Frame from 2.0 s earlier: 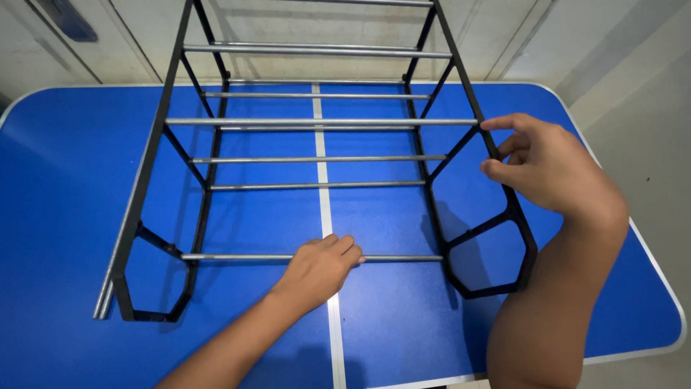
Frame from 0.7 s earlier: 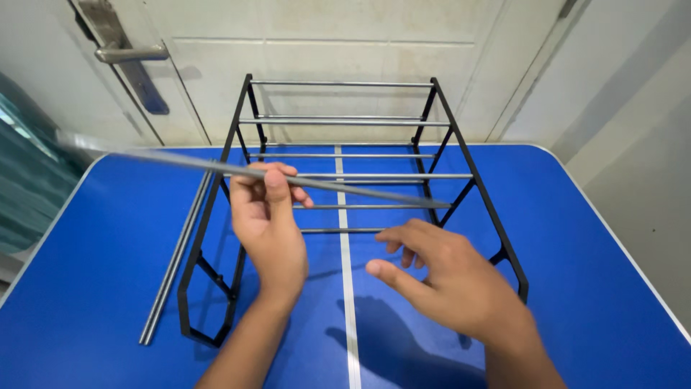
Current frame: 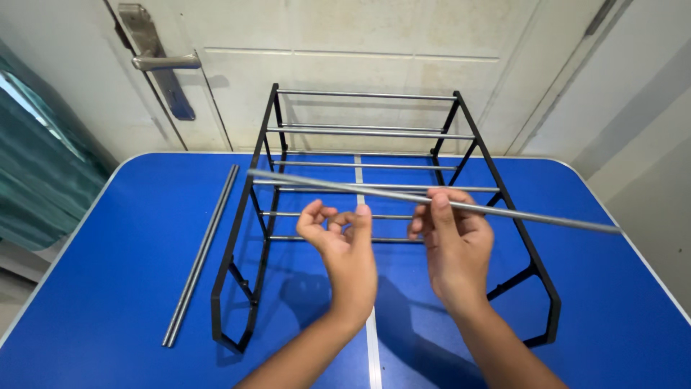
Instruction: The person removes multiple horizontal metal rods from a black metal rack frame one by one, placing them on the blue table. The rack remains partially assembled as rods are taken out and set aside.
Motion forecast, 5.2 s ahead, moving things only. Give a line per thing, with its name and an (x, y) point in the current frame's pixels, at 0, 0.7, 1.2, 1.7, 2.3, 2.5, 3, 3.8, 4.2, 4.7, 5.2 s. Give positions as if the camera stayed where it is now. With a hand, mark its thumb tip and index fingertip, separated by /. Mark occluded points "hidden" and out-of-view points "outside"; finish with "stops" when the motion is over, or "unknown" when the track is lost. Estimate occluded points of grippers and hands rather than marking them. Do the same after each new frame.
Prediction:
black metal rack frame: (369, 200) (369, 200) (369, 200) (369, 200) (369, 200) (369, 200) (369, 200) (369, 200) (369, 200) (369, 200) (382, 214)
silver metal rod: (432, 201) (412, 223) (345, 189) (369, 195) (273, 200) (223, 195) (189, 233) (199, 248) (200, 246) (194, 239) (194, 239)
silver metal rod: (375, 186) (375, 186) (375, 186) (375, 186) (375, 186) (375, 186) (375, 186) (375, 186) (375, 186) (375, 186) (393, 220)
left hand: (365, 210)/(327, 197) (388, 204)/(386, 190) (355, 188)/(374, 183) (383, 208)/(379, 196) (266, 217)/(270, 198) (224, 208)/(220, 195) (193, 233)/(189, 230) (217, 241)/(203, 236) (216, 242)/(202, 240) (249, 230)/(241, 204) (267, 240)/(282, 236)
right hand: (441, 198)/(429, 196) (391, 228)/(396, 195) (409, 206)/(415, 185) (409, 204)/(410, 193) (392, 222)/(388, 217) (386, 222)/(382, 216) (371, 220)/(367, 210) (375, 218)/(371, 194) (382, 214)/(383, 187) (384, 206)/(385, 188) (392, 215)/(407, 212)

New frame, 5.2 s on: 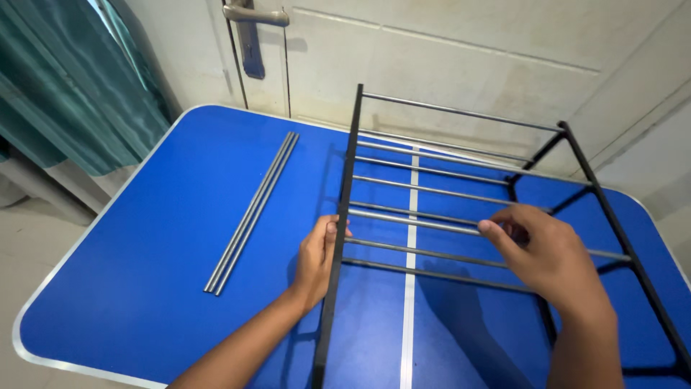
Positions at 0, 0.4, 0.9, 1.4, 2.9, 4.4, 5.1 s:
black metal rack frame: (464, 221) (468, 230) (468, 228) (470, 229) (453, 243) (481, 236) (481, 236)
silver metal rod: (484, 232) (485, 235) (473, 235) (478, 233) (483, 236) (488, 189) (484, 188)
left hand: (335, 224)/(346, 222) (346, 235)/(349, 232) (345, 241)/(347, 236) (345, 242)/(346, 232) (434, 246)/(447, 221) (448, 194)/(442, 180) (428, 192)/(430, 178)
right hand: (481, 226)/(495, 225) (418, 238)/(425, 223) (355, 230)/(365, 222) (354, 225)/(372, 221) (640, 209)/(632, 215) (528, 201)/(537, 190) (498, 200)/(512, 189)

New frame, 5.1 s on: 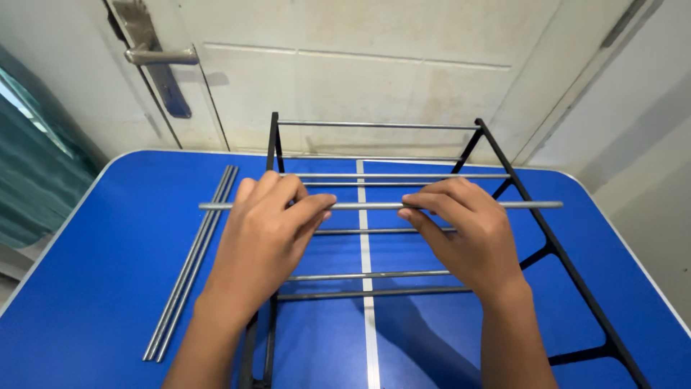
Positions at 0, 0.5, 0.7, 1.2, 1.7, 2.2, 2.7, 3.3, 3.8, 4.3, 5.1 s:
silver metal rod: (380, 205) (340, 180) (313, 131) (190, 144) (208, 177) (329, 198) (362, 192) (357, 209) (284, 168) (178, 192) (186, 244)
left hand: (330, 218)/(328, 204) (317, 194)/(306, 179) (279, 170)/(267, 162) (222, 164)/(206, 167) (286, 175)/(289, 170) (329, 196)/(339, 189) (322, 185)/(336, 199) (334, 214)/(341, 202) (285, 180)/(272, 171) (186, 189)/(178, 191) (190, 241)/(185, 241)
right hand: (401, 212)/(410, 200) (391, 217)/(400, 214) (384, 222)/(393, 217) (376, 231)/(382, 228) (369, 230)/(372, 207) (417, 203)/(418, 191) (414, 201)/(420, 191) (411, 209)/(411, 199) (409, 208)/(419, 187) (409, 200)/(416, 186) (418, 201)/(421, 183)

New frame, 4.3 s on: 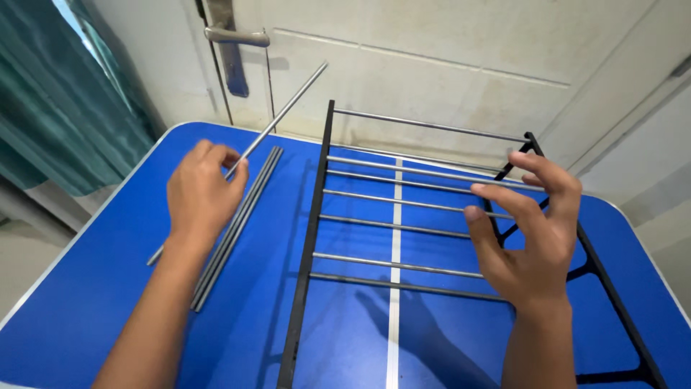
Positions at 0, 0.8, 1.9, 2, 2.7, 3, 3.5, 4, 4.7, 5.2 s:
silver metal rod: (240, 162) (227, 215) (226, 229) (227, 229) (222, 232) stops
silver metal rod: (421, 268) (421, 268) (421, 268) (421, 268) (434, 274) (429, 270) (436, 273) (434, 272) stops
left hand: (243, 161)/(235, 162) (229, 214)/(223, 212) (246, 230)/(228, 221) (248, 231)/(227, 220) (306, 237)/(309, 229) (306, 247)/(314, 237) (316, 250)/(318, 241) stops
right hand: (467, 202)/(480, 189) (476, 204)/(485, 187) (453, 218)/(456, 196) (451, 219)/(454, 197) (345, 265)/(343, 254) (332, 266)/(336, 255) (320, 267)/(337, 266) (319, 266)/(340, 267) (316, 266)/(343, 265) (321, 269)/(337, 261)

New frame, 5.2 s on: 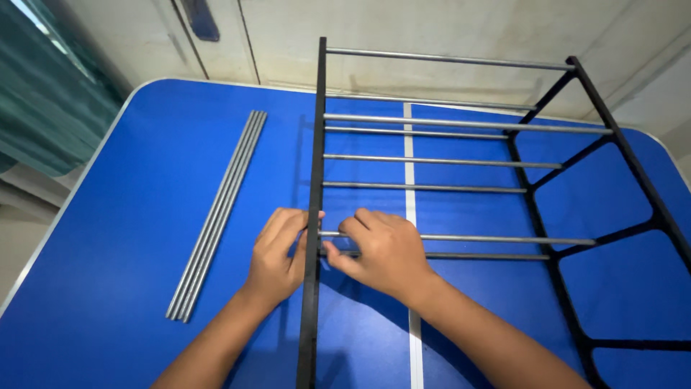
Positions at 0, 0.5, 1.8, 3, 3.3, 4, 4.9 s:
black metal rack frame: (462, 212) (468, 207) (442, 205) (445, 203) (456, 210) stops
silver metal rod: (457, 238) (463, 237) (480, 230) (500, 225) (504, 219) (559, 190) (569, 132)
left hand: (313, 226)/(317, 213) (311, 236)/(295, 227) (360, 237)/(370, 222) (356, 233)/(369, 215) (346, 230)/(366, 214) (348, 228)/(359, 212) (273, 231)/(280, 239)
right hand: (327, 247)/(346, 236) (413, 187)/(427, 174) (641, 180)/(640, 160) (616, 155)/(632, 128) (656, 146)/(648, 156) (624, 178)/(608, 166) outside

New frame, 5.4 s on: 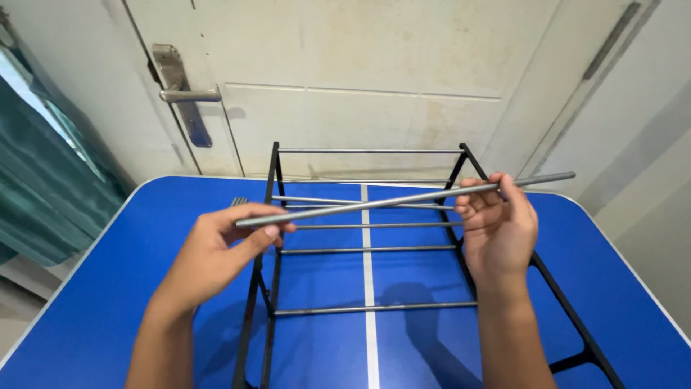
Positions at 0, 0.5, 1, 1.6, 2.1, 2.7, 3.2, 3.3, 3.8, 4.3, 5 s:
silver metal rod: (405, 200) (352, 205) (353, 208) (351, 232) (388, 254) (333, 243) (341, 235) (352, 227) (352, 249) (308, 207) (165, 287)
left hand: (275, 227)/(285, 219) (288, 212)/(307, 201) (289, 203)/(312, 202) (332, 256)/(346, 249) (334, 252)/(355, 240) (335, 252)/(338, 222) (304, 214)/(311, 215) (303, 213)/(314, 214) (326, 266)/(351, 258) (295, 241)/(299, 207) (171, 285)/(170, 269)
right hand: (512, 177)/(493, 177) (443, 193)/(427, 193) (425, 201)/(411, 203) (428, 200)/(400, 208) (422, 201)/(407, 221) (381, 226)/(364, 230) (440, 249)/(424, 258) (470, 240)/(445, 240) (453, 188)/(435, 190) (435, 201)/(411, 188) (456, 192)/(449, 193)

